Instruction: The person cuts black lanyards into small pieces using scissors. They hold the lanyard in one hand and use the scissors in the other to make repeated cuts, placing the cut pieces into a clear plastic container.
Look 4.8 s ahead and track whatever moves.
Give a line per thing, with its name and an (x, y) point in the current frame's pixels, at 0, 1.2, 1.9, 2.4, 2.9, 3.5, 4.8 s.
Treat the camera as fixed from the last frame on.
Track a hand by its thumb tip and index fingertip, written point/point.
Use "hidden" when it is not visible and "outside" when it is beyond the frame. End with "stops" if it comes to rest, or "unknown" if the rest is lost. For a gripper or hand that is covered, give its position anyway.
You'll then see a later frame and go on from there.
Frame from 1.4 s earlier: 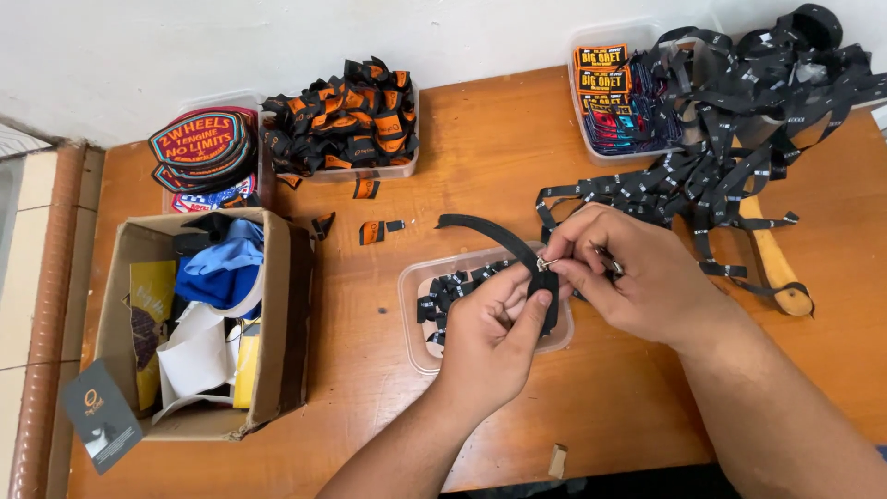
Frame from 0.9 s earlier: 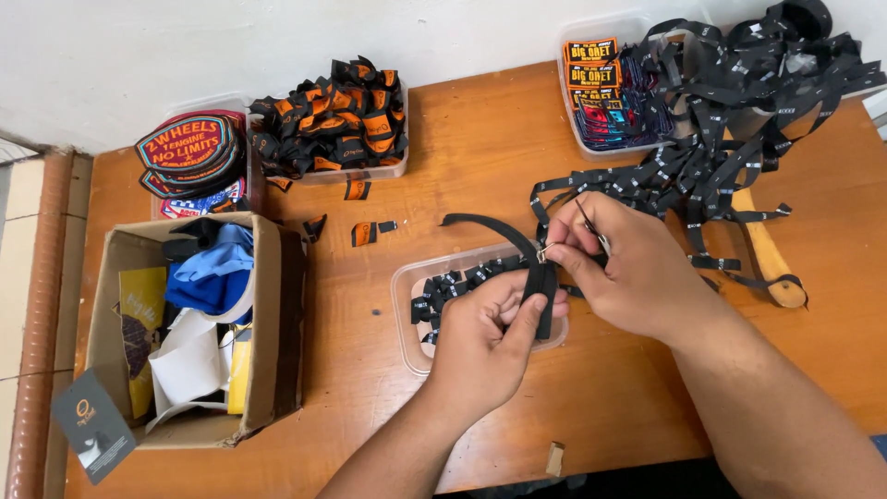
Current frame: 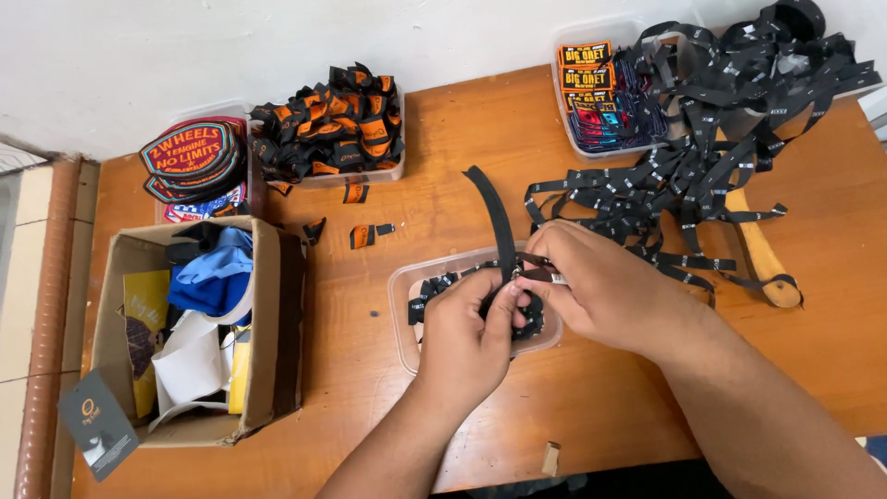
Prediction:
small thread-snip scissors: (543, 270) (568, 261) (569, 253) (557, 268) (578, 273) (581, 280) (548, 251)
left hand: (514, 284)/(527, 292) (504, 280)/(520, 284) (493, 282)/(524, 288) (503, 284)/(513, 294) (510, 276)/(525, 276) (520, 285)/(526, 280) (503, 268)/(514, 276)
right hand: (528, 273)/(550, 281) (524, 256)/(559, 275) (524, 242)/(564, 267) (521, 263)/(553, 285) (526, 258)/(568, 287) (527, 269)/(568, 292) (516, 241)/(529, 255)

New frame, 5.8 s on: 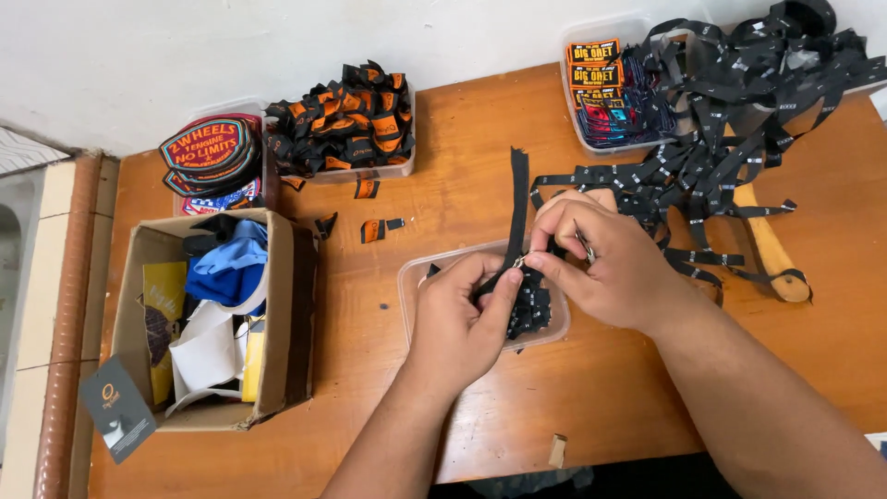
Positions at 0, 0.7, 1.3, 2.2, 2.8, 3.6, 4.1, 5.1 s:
black zipper: (517, 241) (521, 267) (530, 261) (480, 190) (448, 194) stops
small thread-snip scissors: (585, 247) (597, 267) (619, 228) (603, 178) (595, 235) (690, 225) (810, 287) (601, 222)
long black printed lanyard ribbon: (649, 191) (649, 191) (649, 191) (649, 191) (649, 191) (646, 211) (652, 231) (516, 266)
left hand: (512, 274)/(517, 281) (501, 271)/(515, 257) (509, 290)/(505, 221) (416, 238)/(416, 209) (468, 268)/(460, 230) (543, 294)/(555, 261) (606, 367)/(639, 340) (518, 286)/(511, 242)
right hand: (530, 253)/(580, 266) (533, 268)/(589, 284) (546, 256)/(610, 249) (570, 175)/(595, 189) (595, 295)/(602, 251) (647, 247)/(674, 219) (774, 278)/(784, 285) (535, 250)/(587, 251)

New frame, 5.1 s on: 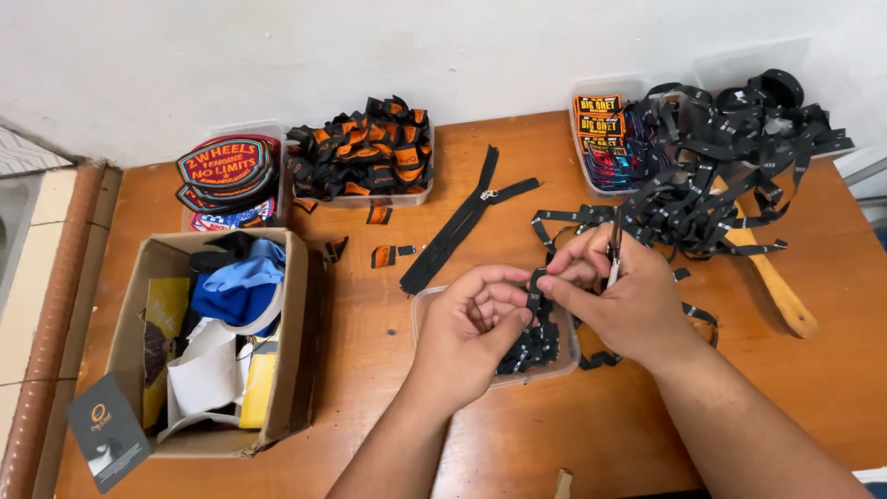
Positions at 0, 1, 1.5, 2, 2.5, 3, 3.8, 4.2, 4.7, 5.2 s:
small thread-snip scissors: (614, 258) (627, 299) (598, 356) (627, 335) (545, 397) (582, 305) (580, 288) (675, 321) (687, 219) (659, 240)
long black printed lanyard ribbon: (541, 294) (543, 292) (548, 348) (591, 373) (518, 416) (558, 386) (540, 359) (595, 343) (607, 265) (587, 273)
bunch of small black cut pieces: (527, 347) (527, 347) (527, 347) (527, 347) (527, 347) (527, 347) (527, 347) (527, 347) (525, 405) (533, 404)
left hand: (532, 315)/(526, 273) (528, 304)/(518, 277) (560, 350)/(574, 328) (589, 381)/(590, 377) (485, 420)/(490, 424) (485, 351)/(488, 359) (508, 356)/(508, 345) (583, 353)/(579, 329) (603, 498)/(586, 421) (586, 450)/(585, 399)
right hand: (550, 281)/(601, 284) (592, 319)/(582, 318) (578, 381)/(585, 378) (590, 366)/(597, 368) (554, 402)/(543, 417) (543, 324)/(549, 286) (560, 279)/(565, 295) (603, 358)/(645, 353) (645, 215)/(666, 233) (621, 238)/(646, 254)

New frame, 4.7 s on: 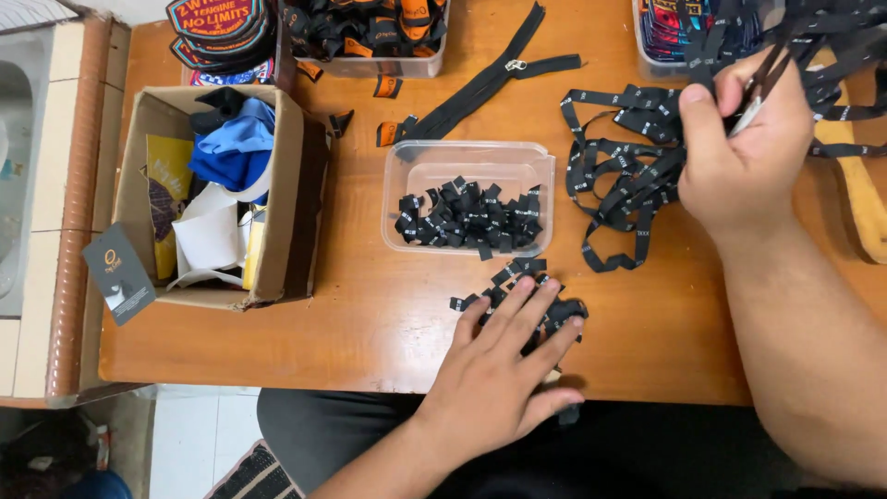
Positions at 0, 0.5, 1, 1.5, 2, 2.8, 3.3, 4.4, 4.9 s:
small thread-snip scissors: (757, 91) (711, 120) (673, 141) (668, 145) (689, 147) (681, 162) (653, 169) stops
long black printed lanyard ribbon: (638, 152) (605, 162) stops
bunch of small black cut pieces: (520, 302) (530, 302) (510, 312) (491, 213) (530, 315) (478, 304) (483, 301) (468, 205) (468, 205)
left hand: (581, 396)/(577, 321) (574, 350)/(583, 301) (563, 327)/(549, 316) (530, 191)/(497, 203) (539, 255)/(533, 250) (499, 342)/(457, 281) (474, 338)/(500, 287) (447, 360)/(460, 366) (432, 247)/(441, 196)
right hand: (701, 88)/(723, 111) (661, 117)/(690, 138) (626, 139)/(657, 158) (625, 143)/(659, 161) (635, 142)/(670, 163) (630, 153)/(665, 176) (612, 170)/(645, 189) (608, 168)/(642, 185) (611, 165)/(648, 183)

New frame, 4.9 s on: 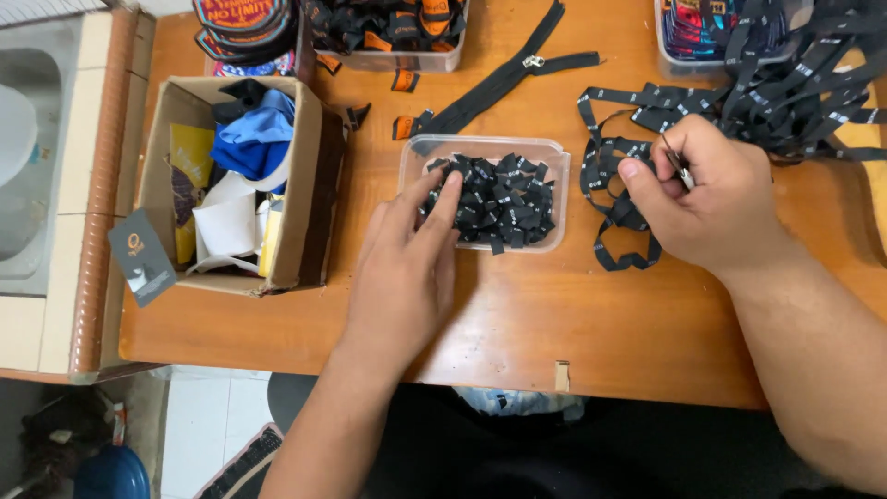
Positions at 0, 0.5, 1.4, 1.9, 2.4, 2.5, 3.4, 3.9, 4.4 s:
small thread-snip scissors: (679, 165) (683, 158) (663, 165) (667, 167) (666, 171) (667, 175) (655, 191) (625, 179) (561, 254)
long black printed lanyard ribbon: (621, 161) (621, 161) (621, 161) (621, 161) (621, 161) (621, 161) (605, 178) (535, 168) (471, 245)
small tan cardboard scrap: (561, 376) (561, 376) (561, 376) (561, 376) (447, 392) (416, 396) (387, 248) (373, 178) (373, 178)
right hand: (632, 163)/(669, 182) (635, 155)/(669, 175) (617, 173)/(658, 178) (620, 171)/(661, 180) (620, 178)/(661, 188) (619, 180)/(659, 189) (599, 208)/(627, 216) (554, 189)/(589, 205) (523, 268)/(559, 254)

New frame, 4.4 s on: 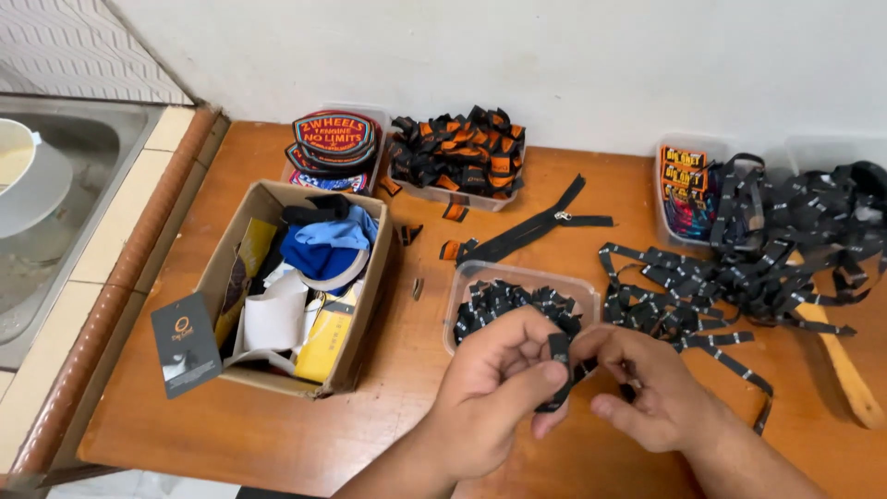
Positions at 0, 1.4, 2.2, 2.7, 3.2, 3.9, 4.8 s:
small thread-snip scissors: (628, 387) (433, 389) (423, 407) (424, 408) (423, 406) (420, 404) (440, 406)
long black printed lanyard ribbon: (560, 371) (385, 438) (392, 435) (393, 432) stops
left hand: (569, 372)/(558, 382) (368, 417)/(377, 407) (384, 406)/(391, 400) (384, 408)/(388, 397) (382, 405)/(387, 396) (380, 403)/(387, 395) (383, 405)/(389, 403)
right hand: (597, 397)/(620, 385) (439, 403)/(421, 414) (430, 414)/(434, 439) (428, 415)/(438, 439) (426, 414)/(440, 438) (426, 413)/(439, 438) (448, 407)/(460, 445)

